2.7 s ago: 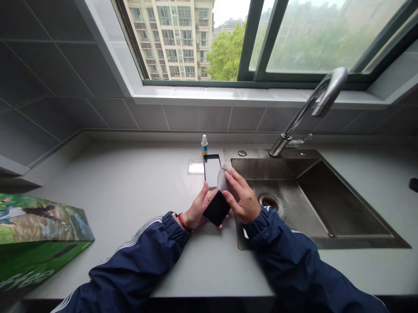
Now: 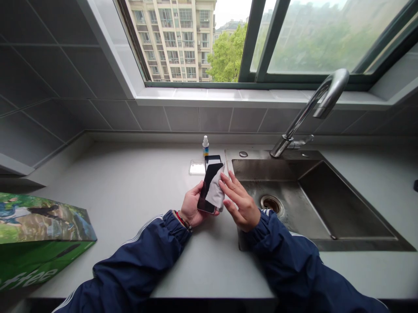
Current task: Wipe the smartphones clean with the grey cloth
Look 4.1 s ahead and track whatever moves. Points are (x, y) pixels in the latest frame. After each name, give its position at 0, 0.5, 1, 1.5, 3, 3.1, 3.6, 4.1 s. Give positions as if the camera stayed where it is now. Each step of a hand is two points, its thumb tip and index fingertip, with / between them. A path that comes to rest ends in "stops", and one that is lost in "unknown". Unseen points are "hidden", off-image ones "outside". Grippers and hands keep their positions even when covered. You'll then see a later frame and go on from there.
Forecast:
lilac smartphone: (211, 189) (215, 190) (212, 183) (204, 179) (205, 181) (206, 182) (207, 183) (203, 178)
grey cleaning cloth: (217, 189) (222, 186) (231, 187) (215, 196) (218, 204) (218, 203) (219, 200) (221, 207)
left hand: (206, 183)/(220, 182) (207, 184)/(226, 188) (201, 178)/(220, 177) (199, 177)/(212, 175) (200, 179)/(214, 177) (201, 178)/(215, 178) (201, 179)/(215, 180) (204, 179)/(209, 175)
right hand: (225, 202)/(220, 182) (229, 198)/(223, 178) (237, 183)/(230, 178) (227, 202)/(217, 188) (225, 199)/(219, 191) (226, 198)/(219, 192) (226, 199)/(222, 195) (224, 198)/(220, 191)

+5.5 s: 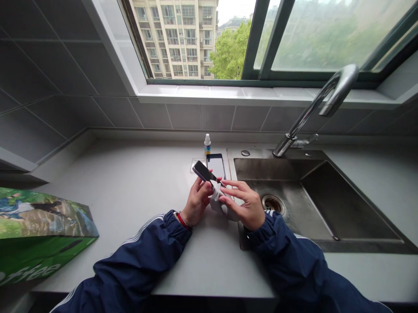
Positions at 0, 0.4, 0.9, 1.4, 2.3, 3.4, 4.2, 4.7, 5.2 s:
lilac smartphone: (206, 176) (205, 174) (204, 175) (208, 178) (206, 177) (205, 177) (202, 176) (211, 179) (218, 190)
grey cleaning cloth: (221, 200) (220, 197) (223, 201) (225, 207) (227, 197) (228, 195) (219, 196) (211, 196) (223, 186)
left hand: (209, 182)/(211, 170) (205, 180)/(208, 169) (201, 177)/(209, 168) (209, 182)/(214, 171) (207, 180)/(212, 169) (203, 177)/(211, 168) (197, 173)/(212, 169) (200, 175)/(227, 180) (210, 185)/(227, 180)
right hand: (223, 197)/(220, 189) (222, 196)/(222, 187) (225, 195)/(230, 190) (225, 191)/(231, 196) (224, 198)/(227, 180) (222, 200)/(228, 180) (218, 203)/(215, 184) (206, 224)/(204, 195) (220, 200)/(228, 174)

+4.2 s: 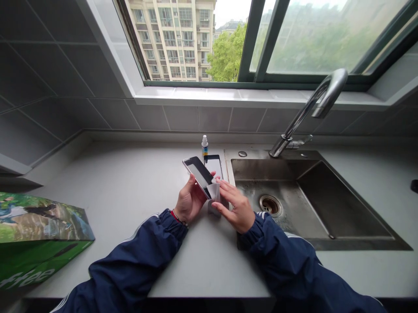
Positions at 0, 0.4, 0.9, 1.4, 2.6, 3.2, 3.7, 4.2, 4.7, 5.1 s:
lilac smartphone: (199, 177) (208, 180) (215, 191) (220, 201) (217, 204) (216, 208) (217, 209) (216, 208) (218, 201) (216, 189)
grey cleaning cloth: (216, 197) (208, 196) (220, 187) (225, 188) hidden (227, 191) (237, 187) (233, 186) (240, 180) (242, 178)
left hand: (194, 174)/(209, 170) (197, 176)/(224, 181) (207, 185)/(224, 181) (218, 207)/(230, 201) (201, 183)/(234, 197) (202, 182)/(228, 212) (205, 183)/(233, 207) (204, 183)/(232, 208) (213, 188)/(234, 202) (207, 182)/(229, 185)
right hand: (215, 203)/(212, 185) (204, 224)/(201, 196) (217, 201)/(225, 175) (225, 201)/(228, 176) unknown

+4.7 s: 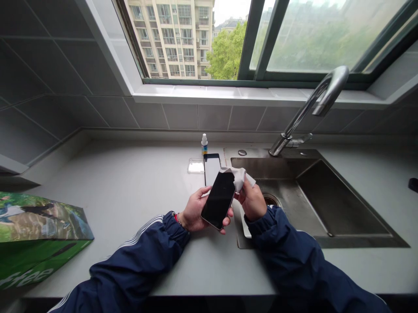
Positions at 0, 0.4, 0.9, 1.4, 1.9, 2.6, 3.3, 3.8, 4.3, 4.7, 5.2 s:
lilac smartphone: (218, 200) (216, 188) (213, 185) (209, 186) (219, 193) (216, 191) (218, 198) (215, 194) (215, 202) (211, 206) (217, 210)
grey cleaning cloth: (240, 178) (242, 177) (238, 182) (236, 183) (243, 179) (216, 189) (226, 180) (220, 186) (216, 215) (217, 216) (220, 213)
left hand: (213, 186)/(234, 200) (207, 181)/(229, 184) (207, 183)/(220, 182) (208, 180)/(214, 174) (208, 180)/(224, 177) (203, 179)/(224, 179) (202, 179)/(222, 177) (199, 177)/(219, 176) (199, 188)/(218, 184) (199, 195)/(214, 187) (217, 208)/(217, 188)
right hand: (243, 174)/(231, 172) (239, 177)/(239, 174) (236, 181)/(236, 181) (234, 182)/(235, 184) (238, 183)/(236, 176) (212, 212)/(204, 193) (219, 198)/(219, 177) (214, 204)/(211, 185) (209, 244)/(206, 222) (209, 244)/(206, 222) (208, 241)/(209, 215)

